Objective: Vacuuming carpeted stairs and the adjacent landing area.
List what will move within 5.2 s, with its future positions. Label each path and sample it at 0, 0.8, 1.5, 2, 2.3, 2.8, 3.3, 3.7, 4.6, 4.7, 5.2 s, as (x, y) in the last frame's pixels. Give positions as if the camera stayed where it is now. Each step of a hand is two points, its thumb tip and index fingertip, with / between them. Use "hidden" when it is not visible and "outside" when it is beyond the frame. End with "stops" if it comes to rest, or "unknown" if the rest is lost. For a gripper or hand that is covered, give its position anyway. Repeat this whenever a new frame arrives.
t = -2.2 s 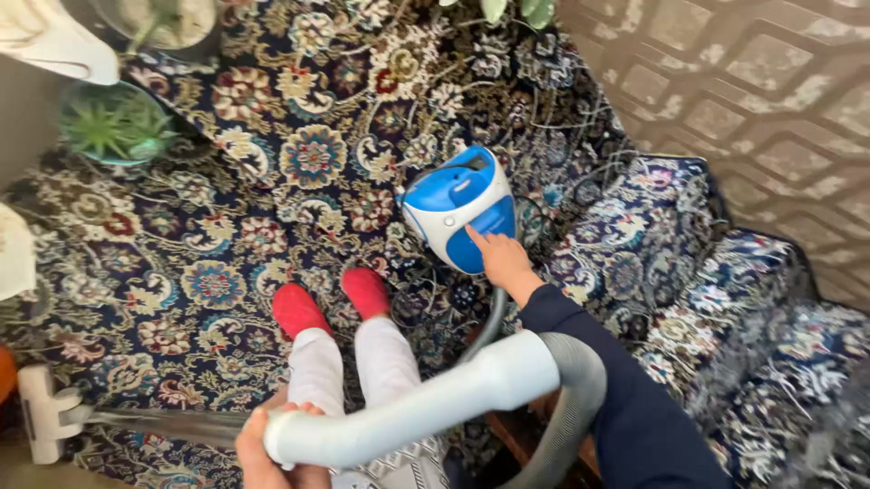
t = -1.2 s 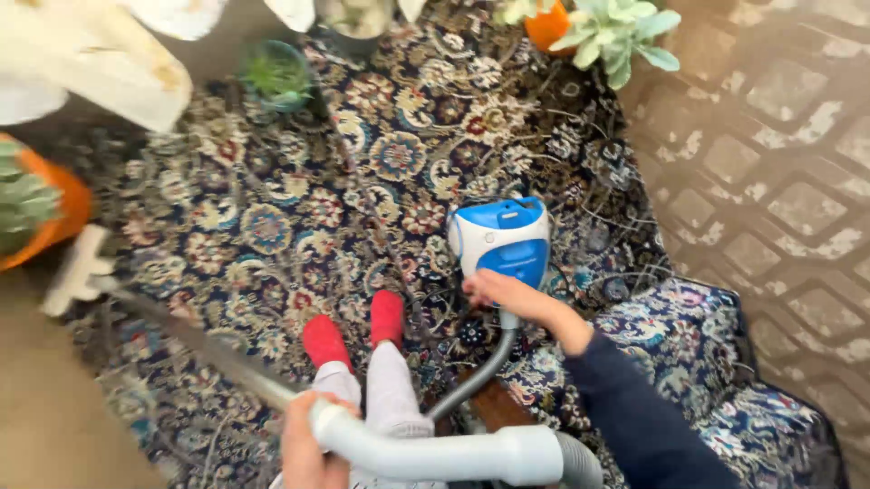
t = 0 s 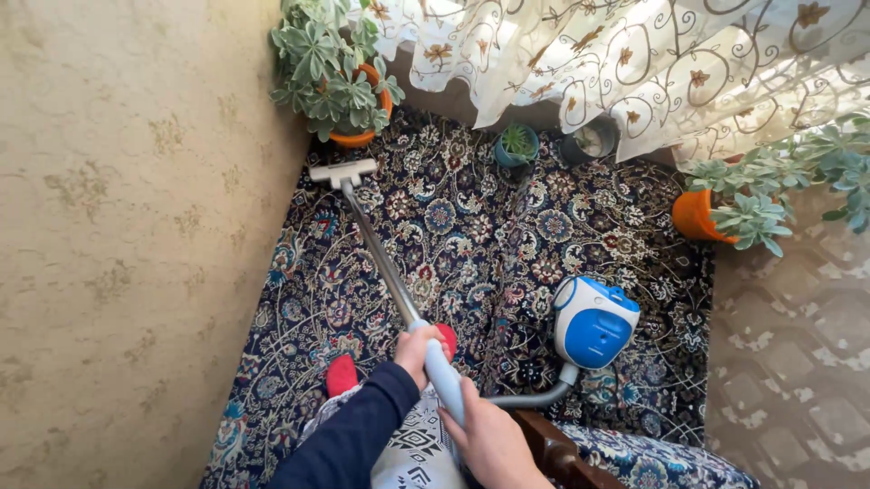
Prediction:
vacuum wand with floor head and grey hose: (397, 288) (362, 360) (343, 389) (311, 376) (308, 376) (306, 394) (399, 367) (399, 350) (338, 320) (335, 319) (339, 308)
left hand: (439, 332)/(437, 335) (427, 388)/(430, 393) (418, 378)/(433, 385) (383, 371)/(393, 376) (381, 372)/(380, 381) (368, 388)/(368, 393) (468, 363)/(461, 371) (460, 347)/(456, 354) (397, 294)/(392, 310) (393, 288)/(390, 300) (406, 292)/(397, 301)
right hand: (440, 415)/(462, 382) outside/(457, 445) (501, 450)/(453, 430) (430, 482)/(392, 447) outside/(383, 481) outside (539, 474)/(505, 439) (548, 437)/(518, 405) (462, 285)/(431, 290) (455, 273)/(423, 281) (470, 275)/(434, 273)

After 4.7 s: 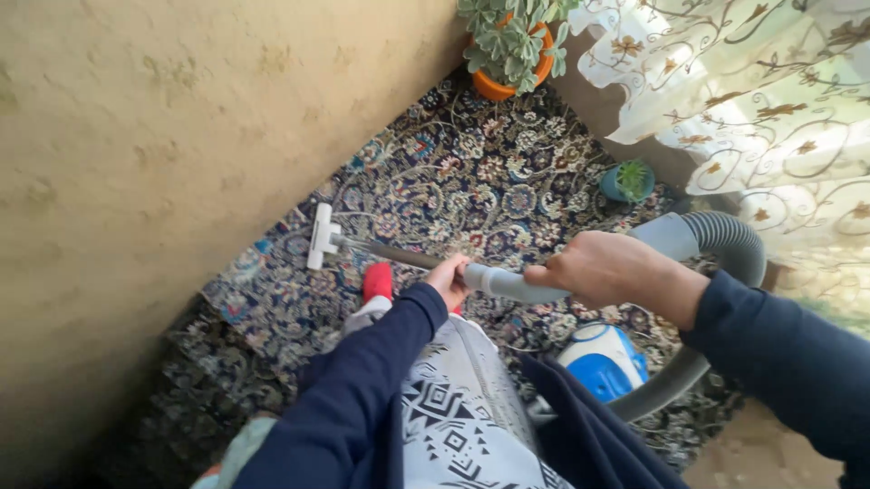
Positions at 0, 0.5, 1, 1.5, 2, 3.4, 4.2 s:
vacuum wand with floor head and grey hose: (415, 259) (421, 251) (599, 241) (579, 240) (564, 276) (526, 227) (528, 243)
left hand: (465, 258)/(457, 267) (470, 267)/(459, 271) (627, 285)/(620, 294) (581, 298)/(571, 298) (564, 324)/(558, 326) (511, 245)/(506, 257) (522, 275)/(517, 282)
right hand: (575, 291)/(539, 281) (585, 300)/(549, 278) (738, 414)/(726, 367) (647, 420)/(650, 387) (628, 459)/(631, 424) (539, 366)/(552, 344) (570, 391)/(575, 365)

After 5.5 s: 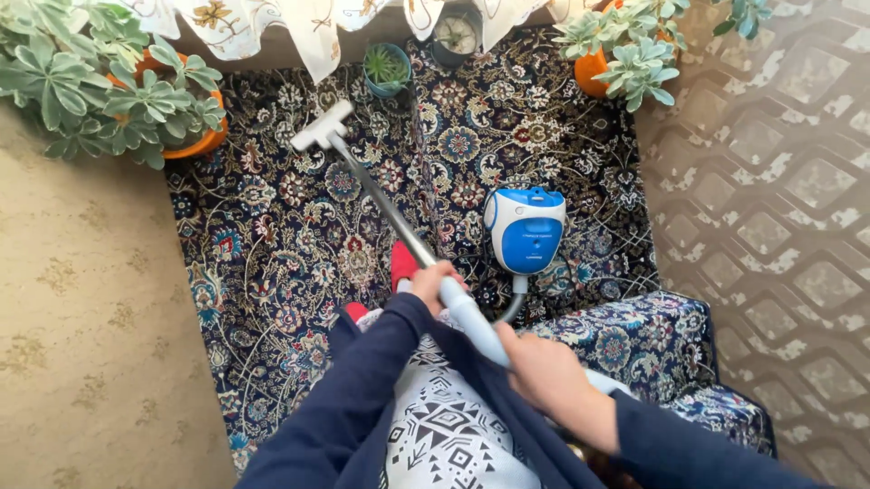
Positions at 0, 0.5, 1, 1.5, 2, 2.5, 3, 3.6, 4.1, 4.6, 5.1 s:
vacuum wand with floor head and grey hose: (405, 232) (494, 252) (459, 196) (432, 219) (395, 207) (359, 158) (425, 197) (559, 243) (563, 184) (521, 183) (397, 169)
left hand: (453, 268)/(452, 271) (553, 290)/(550, 293) (502, 224)/(501, 226) (466, 262)/(465, 264) (418, 244)/(419, 249) (332, 172)/(323, 181) (432, 226)/(437, 236) (574, 287)/(572, 293) (570, 197)/(568, 205) (529, 190)/(523, 197) (395, 199)/(404, 205)
right hand: (518, 368)/(505, 332) (632, 388)/(617, 356) (580, 300)/(572, 273) (527, 358)/(529, 331) (458, 335)/(460, 315) (373, 265)/(369, 249) (475, 291)/(475, 288) (691, 361)/(678, 342) (695, 262)/(681, 238) (647, 255)/(636, 231) (463, 273)/(460, 252)

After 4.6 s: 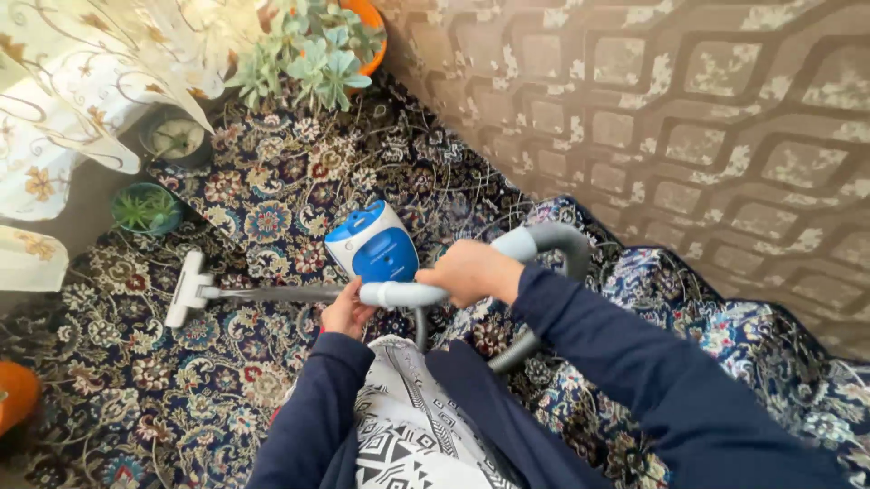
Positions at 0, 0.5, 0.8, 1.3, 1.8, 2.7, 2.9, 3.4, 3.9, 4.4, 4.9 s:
vacuum wand with floor head and grey hose: (318, 293) (205, 351) (150, 409) outside outside outside outside outside outside outside outside
left hand: (356, 273)/(359, 278) (246, 358)/(260, 356) (185, 420)/(212, 405) outside outside outside outside outside outside outside outside
right hand: (456, 297)/(431, 283) (309, 419)/(295, 400) outside/(225, 477) outside outside outside outside outside outside outside outside

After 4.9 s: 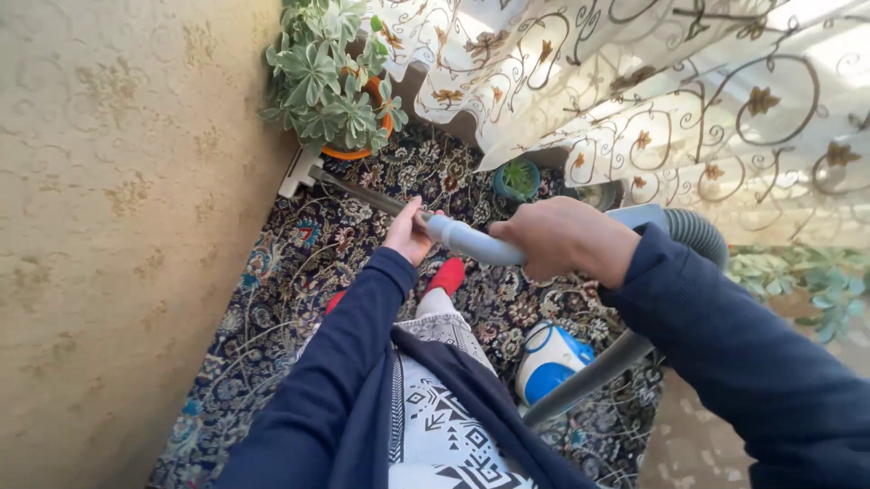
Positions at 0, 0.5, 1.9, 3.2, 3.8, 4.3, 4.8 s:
vacuum wand with floor head and grey hose: (389, 205) (420, 154) (424, 170) (488, 191) (498, 202) (477, 240) (460, 270)
left hand: (417, 198)/(421, 209) (431, 151)/(435, 159) (468, 169)/(467, 182) (504, 215)/(501, 225) (522, 216)/(524, 222) unknown
right hand: (536, 265)/(503, 245) (566, 183)/(496, 147) (600, 200)/(518, 161) (622, 263)/(583, 219) (722, 296)/(717, 287) (652, 357)/(665, 347) (644, 346)/(644, 331)

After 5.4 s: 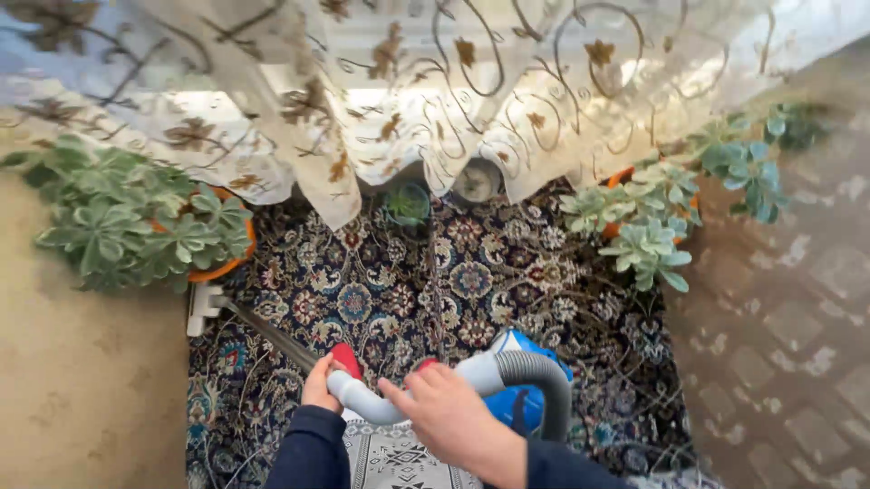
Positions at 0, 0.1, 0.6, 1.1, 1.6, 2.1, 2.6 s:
vacuum wand with floor head and grey hose: (302, 356) (280, 362) (229, 347) (205, 345) (262, 346) (231, 372) (234, 378)
left hand: (328, 358)/(331, 368) (318, 360)/(321, 368) (284, 336)/(302, 341) (272, 312)/(283, 322) (339, 309)/(343, 312) (292, 338)/(302, 342) (275, 358)/(285, 360)
right hand: (415, 428)/(395, 388) (380, 432)/(370, 413) (311, 429)/(302, 408) (280, 385)/(265, 379) (370, 380)/(351, 369) (330, 406)/(308, 391) (320, 424)/(302, 404)

